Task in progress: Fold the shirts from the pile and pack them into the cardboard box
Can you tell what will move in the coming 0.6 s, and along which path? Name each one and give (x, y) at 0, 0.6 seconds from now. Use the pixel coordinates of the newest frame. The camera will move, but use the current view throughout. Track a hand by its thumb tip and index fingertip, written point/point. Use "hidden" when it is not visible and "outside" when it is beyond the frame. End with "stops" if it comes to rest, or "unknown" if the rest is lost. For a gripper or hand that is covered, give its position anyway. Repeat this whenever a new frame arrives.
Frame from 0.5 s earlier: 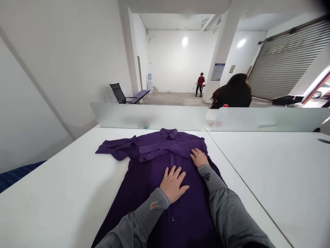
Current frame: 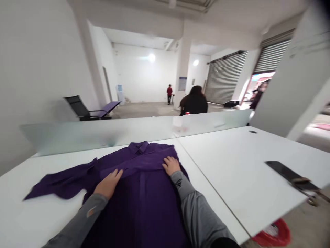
left hand: (112, 180)/(122, 171) (130, 171)/(134, 164)

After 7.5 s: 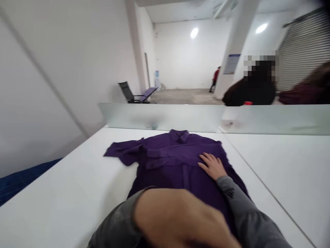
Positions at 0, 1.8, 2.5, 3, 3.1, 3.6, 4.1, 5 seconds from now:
purple button-up shirt: (180, 176) hidden (181, 184) (182, 185) (180, 184) (183, 185) (181, 183) (184, 185)
right hand: (199, 163)/(198, 156) (203, 158)/(202, 152) (220, 158)/(220, 148) (201, 160)/(200, 156) (204, 157)/(205, 154) (215, 155)/(216, 159) (219, 157)/(218, 158) (204, 158)/(205, 150)

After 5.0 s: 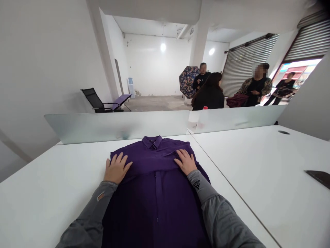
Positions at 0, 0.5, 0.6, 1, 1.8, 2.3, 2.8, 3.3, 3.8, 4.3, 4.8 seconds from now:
left hand: (129, 164)/(127, 156) (124, 171)/(131, 166) (123, 170)/(131, 166) unknown
right hand: (175, 159)/(176, 151) (173, 163)/(175, 155) (173, 162)/(175, 155) (173, 162)/(174, 155) (176, 158)/(175, 152) (167, 166)/(166, 159) (167, 166)/(166, 159) (169, 161)/(169, 152) (170, 163)/(169, 156) stops

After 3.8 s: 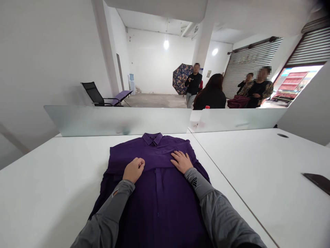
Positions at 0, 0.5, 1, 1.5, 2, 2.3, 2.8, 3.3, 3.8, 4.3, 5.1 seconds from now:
purple button-up shirt: (157, 187) (157, 187) (157, 187) (157, 187) (157, 187) (160, 199) (161, 204) (162, 221) (157, 160) (155, 159) (159, 186)
left hand: (142, 164)/(144, 165) (143, 164)/(144, 165) (146, 164)/(145, 164) (140, 244)/(147, 219) outside outside outside outside (99, 149)/(102, 151) (112, 196)/(127, 179) (95, 246)/(113, 219)
right hand: (171, 160)/(170, 154) (174, 159)/(171, 154) (172, 159)/(170, 153) (176, 165)/(172, 159) outside/(271, 238) outside outside outside (200, 138)/(202, 140) (193, 180)/(183, 169) (220, 192)/(218, 189)

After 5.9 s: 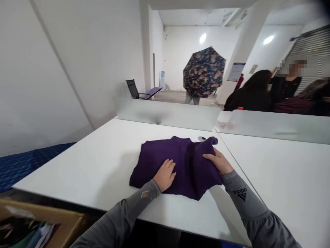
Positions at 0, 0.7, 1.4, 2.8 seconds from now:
purple button-up shirt: (174, 164) (158, 164) (169, 181) (163, 199)
left hand: (174, 173)/(175, 164) (151, 194)/(160, 182) (134, 193)/(148, 184) (133, 222)/(126, 212)
right hand: (203, 155)/(202, 149) (167, 157)/(167, 156) (206, 180)/(208, 172) (191, 187)/(193, 179)

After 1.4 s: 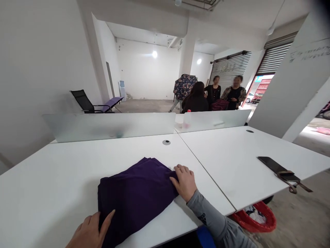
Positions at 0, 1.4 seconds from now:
purple button-up shirt: (137, 195) (130, 223)
left hand: (91, 234)/(110, 211) outside
right hand: (170, 178)/(172, 171) (158, 192)/(160, 183)

